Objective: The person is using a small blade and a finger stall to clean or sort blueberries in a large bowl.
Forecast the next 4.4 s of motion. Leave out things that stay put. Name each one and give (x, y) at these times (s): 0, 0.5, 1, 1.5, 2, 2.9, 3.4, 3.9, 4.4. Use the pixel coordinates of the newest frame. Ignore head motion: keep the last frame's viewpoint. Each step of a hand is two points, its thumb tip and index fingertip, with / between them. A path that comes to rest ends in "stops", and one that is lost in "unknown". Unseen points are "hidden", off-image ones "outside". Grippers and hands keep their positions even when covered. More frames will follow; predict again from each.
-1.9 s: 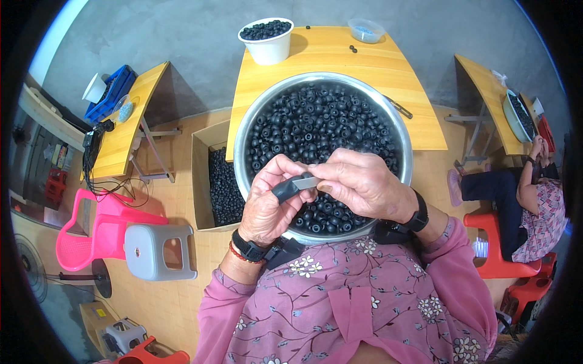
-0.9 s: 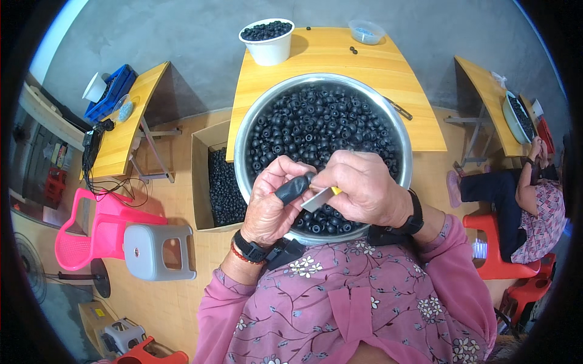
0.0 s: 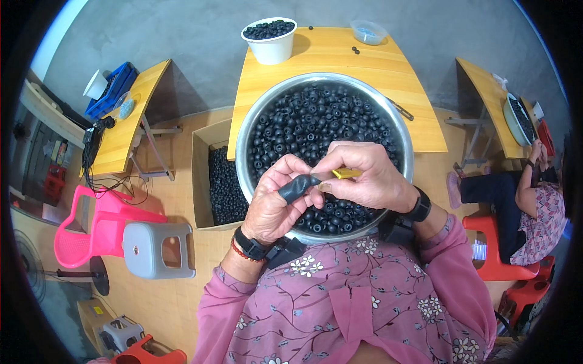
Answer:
small yellow-handled knife: (334, 174) (324, 175) (316, 174) (340, 141) (323, 177) (338, 175) (341, 169) (330, 177) (321, 180)
dark round berry: (314, 180) (305, 169) (305, 167) (279, 166) hidden hidden hidden hidden hidden
left hand: (299, 181)/(305, 171) (290, 176)/(291, 163) (291, 177)/(290, 166) (265, 173)/(270, 159) (198, 167)/(197, 161) (308, 180)/(305, 169) (307, 181)/(307, 170) (300, 178)/(298, 169) (300, 178)/(299, 170)
right hand: (325, 185)/(318, 173) (325, 180)/(315, 167) (328, 181)/(315, 163) (340, 147)/(338, 136) (327, 182)/(319, 171) (324, 181)/(323, 176) (326, 174)/(327, 171) (331, 181)/(325, 172) (327, 187)/(320, 173)

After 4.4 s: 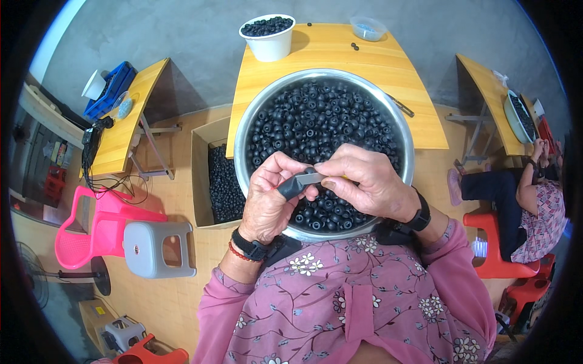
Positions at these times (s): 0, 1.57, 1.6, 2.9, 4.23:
small yellow-handled knife: (321, 177) (332, 167) (332, 167) (318, 173) (338, 158)
dark round berry: (310, 171) (317, 178) (317, 178) (305, 168) (215, 149)
left hand: (300, 176)/(298, 167) (304, 179)/(303, 169) (305, 180)/(303, 170) (292, 176)/(290, 165) (209, 157)/(203, 141)
right hand: (328, 184)/(320, 170) (323, 178)/(323, 174) (323, 177)/(323, 174) (328, 176)/(316, 164) (330, 169)/(330, 161)

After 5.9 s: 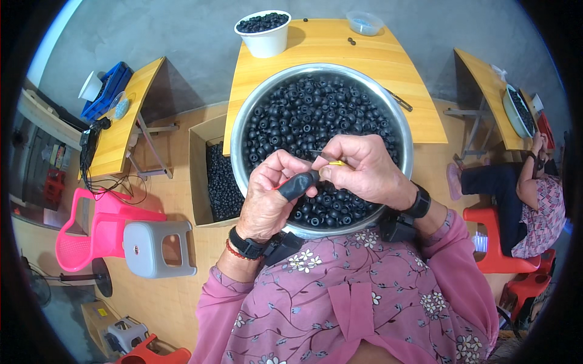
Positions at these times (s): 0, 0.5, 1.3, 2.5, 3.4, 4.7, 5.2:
small yellow-handled knife: (331, 160) (322, 172) (314, 173) (329, 178) (326, 153) (335, 139) (318, 171)
dark round berry: (313, 176) (302, 166) (302, 167) (307, 169) (305, 167) (276, 165) hidden
left hand: (304, 178)/(301, 166) (288, 174)/(289, 163) (291, 174)/(290, 164) (294, 176)/(296, 167) (290, 171)/(292, 160) (263, 175)/(269, 147) (186, 169)/(192, 164)
right hand: (321, 171)/(319, 167) (322, 176)/(312, 166) (323, 179)/(311, 165) (321, 182)/(319, 173) (329, 158)/(322, 147) (329, 149)/(329, 138) (327, 171)/(319, 164)

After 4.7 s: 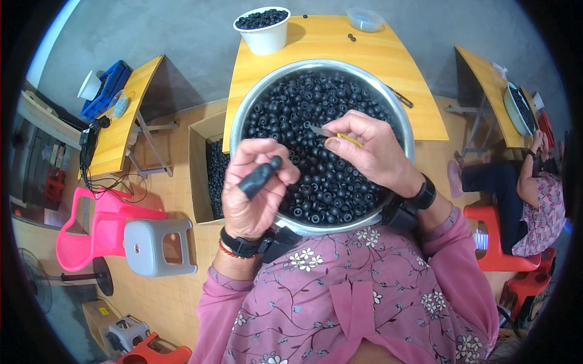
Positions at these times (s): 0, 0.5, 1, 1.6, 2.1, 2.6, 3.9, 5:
small yellow-handled knife: (336, 136) (318, 168) (316, 167) (316, 166) (327, 164) (330, 161) (323, 165) (323, 138)
left hand: (262, 172)/(269, 144) (186, 166)/(192, 162) (228, 151)/(221, 139) (274, 158)/(268, 144) (302, 170)/(298, 158) (292, 168)/(290, 153) (286, 167)/(288, 157) (297, 178)/(293, 171)
right hand: (330, 145)/(329, 135) (328, 168)/(319, 161) (327, 165)/(325, 160) (325, 166)/(323, 159) (318, 172)/(311, 163) (313, 171)/(311, 160) (324, 170)/(313, 158) (329, 141)/(323, 132)

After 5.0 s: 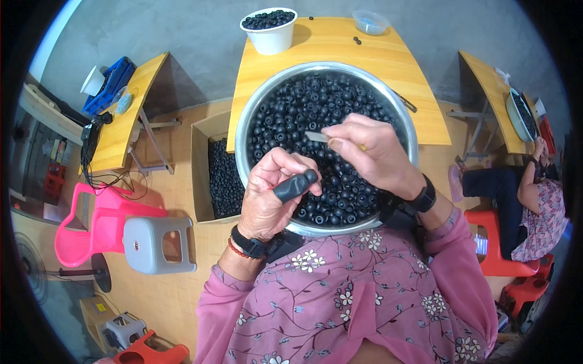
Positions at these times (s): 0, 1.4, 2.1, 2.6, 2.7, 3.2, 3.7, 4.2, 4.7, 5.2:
small yellow-handled knife: (329, 139) (320, 169) (331, 141) (331, 159) (329, 162) (338, 155) (320, 168) (309, 181) (307, 176) (327, 154)
dark round berry: (311, 176) (305, 162) (308, 174) (307, 167) (306, 168) (296, 169) hidden hidden hidden hidden
left hand: (303, 179)/(299, 172) (289, 169)/(291, 158) (300, 180)/(298, 172) (293, 171)/(292, 163) (294, 173)/(294, 163) (282, 172)/(285, 158) (192, 160)/(186, 153) (261, 156)/(257, 142) (264, 150)/(260, 137) (298, 157)/(298, 142)
right hand: (334, 143)/(329, 133) (326, 172)/(316, 162) (334, 144)/(329, 136) (319, 169)/(317, 157) (318, 171)/(317, 163) (321, 158)/(324, 158) (314, 173)/(310, 163) (315, 183)/(312, 177) (316, 180)/(302, 170) (310, 159)/(302, 145)

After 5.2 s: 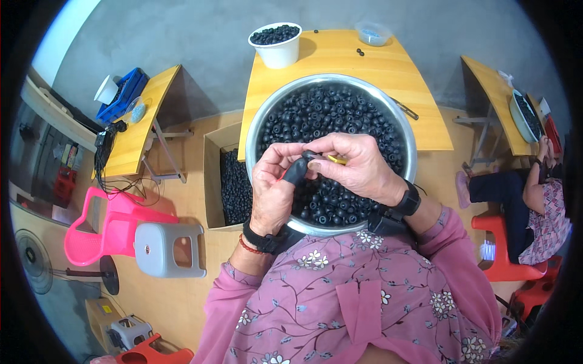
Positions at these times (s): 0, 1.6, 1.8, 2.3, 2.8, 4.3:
small yellow-handled knife: (329, 158) (324, 152) (316, 167) (312, 167) (326, 153) (318, 165)
left hand: (303, 162)/(303, 149) (293, 165)/(296, 156) (290, 165)/(294, 156) (290, 166)/(294, 158) (291, 166)/(296, 158) (295, 170)/(289, 155)
right hand: (314, 163)/(306, 150) (324, 158)/(320, 148) (321, 167)/(314, 159) (319, 169)/(311, 159) (319, 160)/(317, 146) (319, 170)/(310, 155)

